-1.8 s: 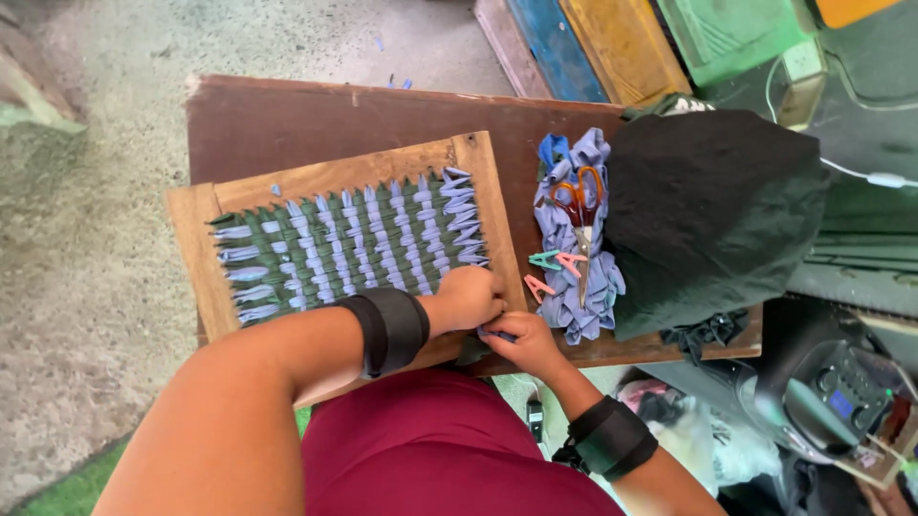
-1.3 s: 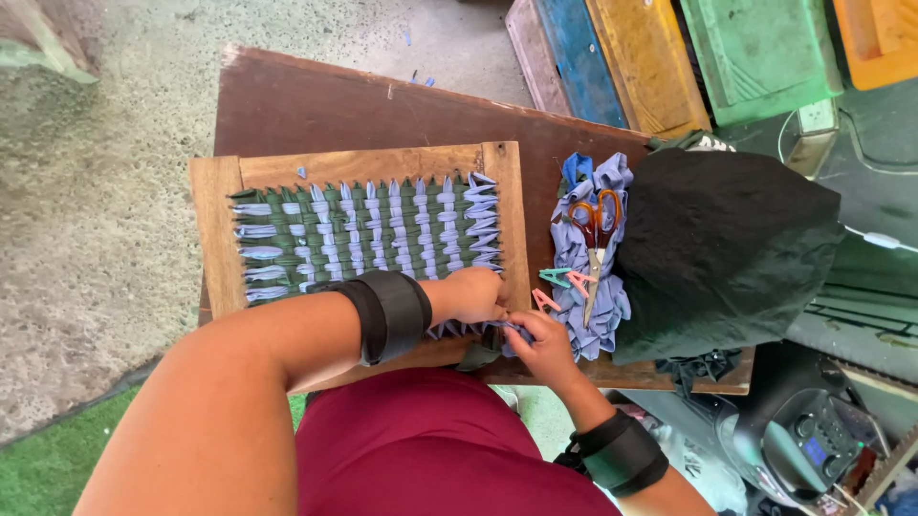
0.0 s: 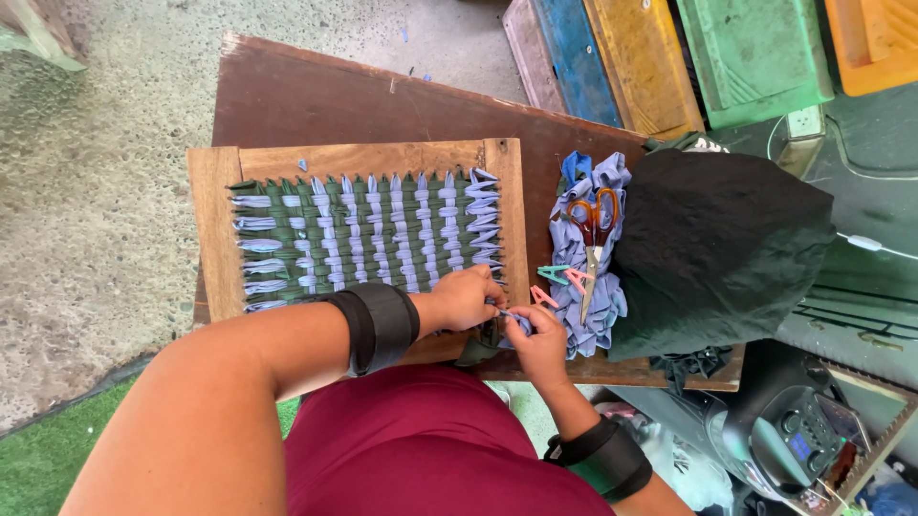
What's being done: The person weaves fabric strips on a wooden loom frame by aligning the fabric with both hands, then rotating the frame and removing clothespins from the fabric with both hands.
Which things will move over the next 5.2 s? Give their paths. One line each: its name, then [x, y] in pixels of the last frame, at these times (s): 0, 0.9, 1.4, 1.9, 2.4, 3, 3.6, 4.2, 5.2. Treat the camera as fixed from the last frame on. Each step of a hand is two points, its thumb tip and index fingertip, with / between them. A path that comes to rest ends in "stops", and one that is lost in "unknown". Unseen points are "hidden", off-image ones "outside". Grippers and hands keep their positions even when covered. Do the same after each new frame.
light blue fabric strip: [515, 318] [510, 311] [506, 308] [513, 322] [497, 313] [501, 305] [498, 312] [496, 317] [494, 321]
right hand: [509, 319]/[513, 312] [506, 325]/[514, 318] [498, 324]/[504, 322] [499, 321]/[505, 317] [503, 318]/[506, 310] [501, 326]/[493, 318] [494, 319]/[503, 311] [493, 335]/[500, 326] [491, 339]/[492, 330]

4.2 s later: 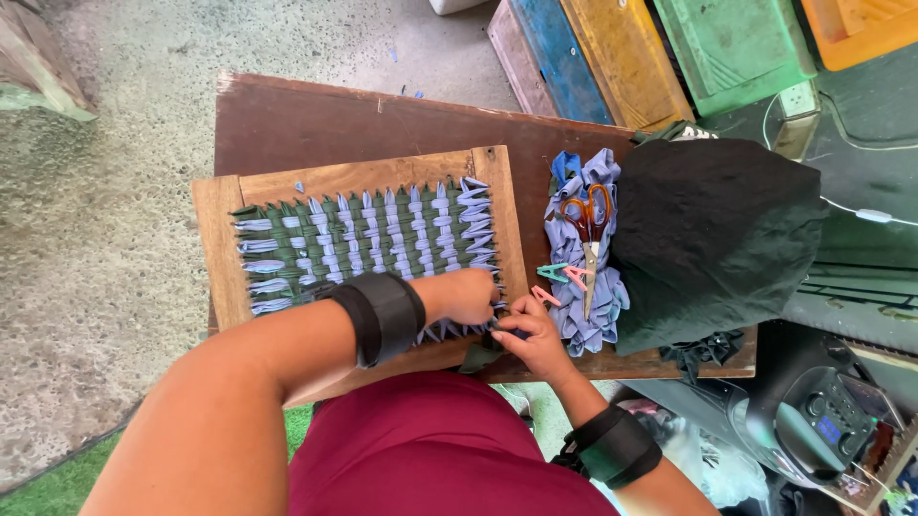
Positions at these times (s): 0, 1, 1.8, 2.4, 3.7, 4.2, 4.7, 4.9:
left hand: [492, 313]/[494, 304] [500, 308]/[493, 306] [491, 324]/[490, 311] [496, 322]/[486, 314] [492, 294]/[495, 284] [497, 291]/[493, 287] [462, 297]/[470, 278] [394, 248]/[408, 189]
right hand: [496, 339]/[502, 330] [494, 343]/[495, 335] [501, 324]/[503, 316] [499, 318]/[501, 313] [509, 294]/[513, 281] [497, 305]/[501, 284] [490, 305]/[493, 298] [489, 306]/[492, 301]

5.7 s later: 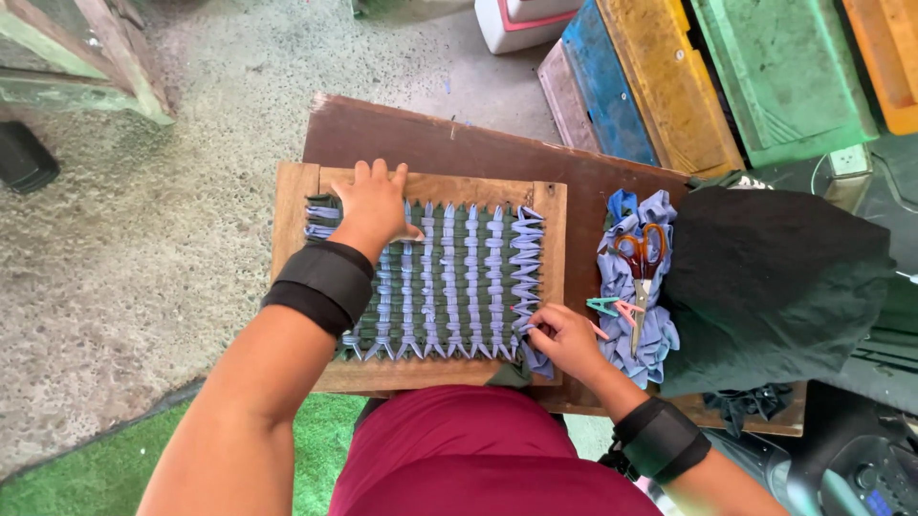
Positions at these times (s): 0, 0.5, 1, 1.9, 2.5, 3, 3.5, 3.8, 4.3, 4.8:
light blue fabric strip: [535, 353] [533, 327] [541, 324] stops
left hand: [421, 241]/[401, 162] [403, 242]/[369, 169] [528, 313]/[534, 308] [523, 312]/[521, 310] [540, 306]/[529, 299] [542, 301]/[540, 299] [528, 311]/[526, 304] [528, 320]/[528, 309] [530, 318]/[532, 310] [530, 301]/[523, 300]
right hand: [532, 331]/[534, 325] [525, 313]/[523, 303] [536, 331]/[537, 321] [535, 331]/[537, 321] [536, 334]/[538, 325] [534, 330]/[534, 321] [536, 322]/[538, 314] [536, 316]/[540, 312] stops

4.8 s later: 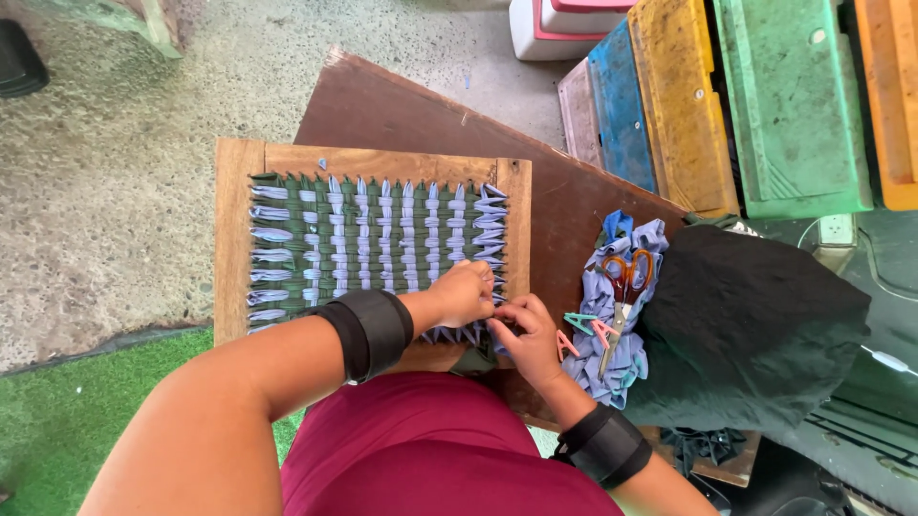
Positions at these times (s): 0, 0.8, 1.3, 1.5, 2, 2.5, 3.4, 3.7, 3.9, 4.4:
light blue fabric strip: [499, 334] [497, 336] [503, 335] [502, 331] [493, 332] [489, 330] [492, 330] [490, 330] [494, 332] [496, 313]
right hand: [490, 323]/[497, 316] [491, 318]/[501, 306] [500, 314]/[501, 309] [495, 326]/[498, 318] [487, 342]/[491, 331] [489, 339]/[492, 330] [489, 339]/[493, 331] [487, 339]/[490, 330] [488, 339]/[491, 328] [505, 320]/[511, 317]

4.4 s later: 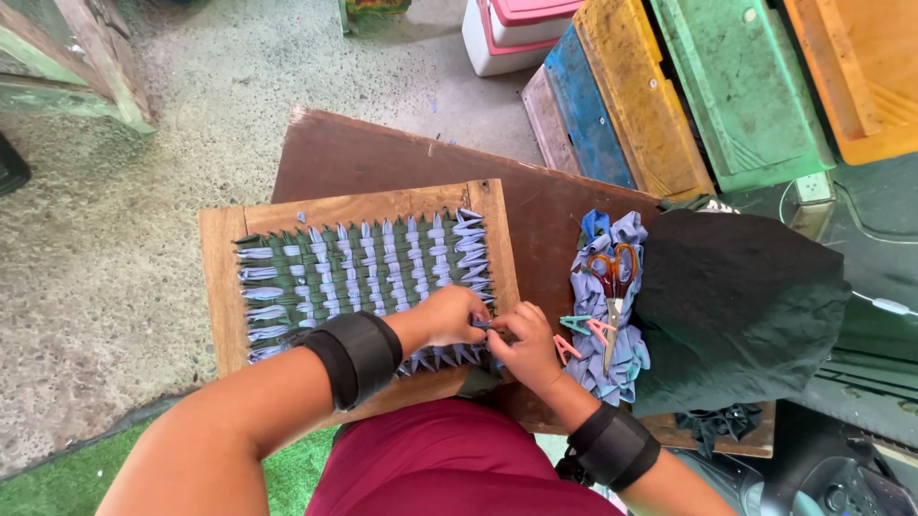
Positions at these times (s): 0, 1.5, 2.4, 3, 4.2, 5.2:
light blue fabric strip: [483, 327] [480, 326] [480, 340] [475, 339] [489, 360] [478, 350]
left hand: [479, 333]/[485, 323] [468, 327]/[477, 317] [464, 331]/[484, 302] [460, 306]/[458, 306] [475, 323]/[469, 322] [475, 315]/[467, 315]
right hand: [493, 333]/[498, 328] [487, 325]/[494, 322] [483, 348]/[483, 337] [480, 347]/[477, 338] [478, 354]/[479, 341] [472, 330]/[481, 321]

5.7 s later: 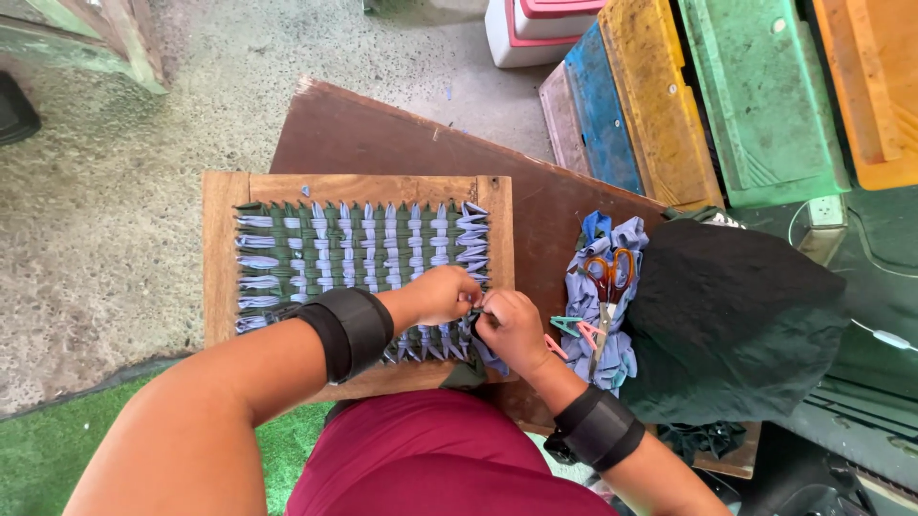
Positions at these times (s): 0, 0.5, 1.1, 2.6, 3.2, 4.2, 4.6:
left hand: [467, 307]/[476, 299] [468, 318]/[473, 303] [447, 238]/[455, 186] [480, 301]/[477, 299] [487, 306]/[483, 302] [480, 313]/[478, 304] [465, 313]/[472, 308]
right hand: [484, 313]/[487, 309] [477, 316]/[479, 308] [478, 325]/[485, 317] [481, 342]/[478, 328] [475, 343]/[472, 325] [478, 335]/[483, 328] [480, 319]/[485, 314]

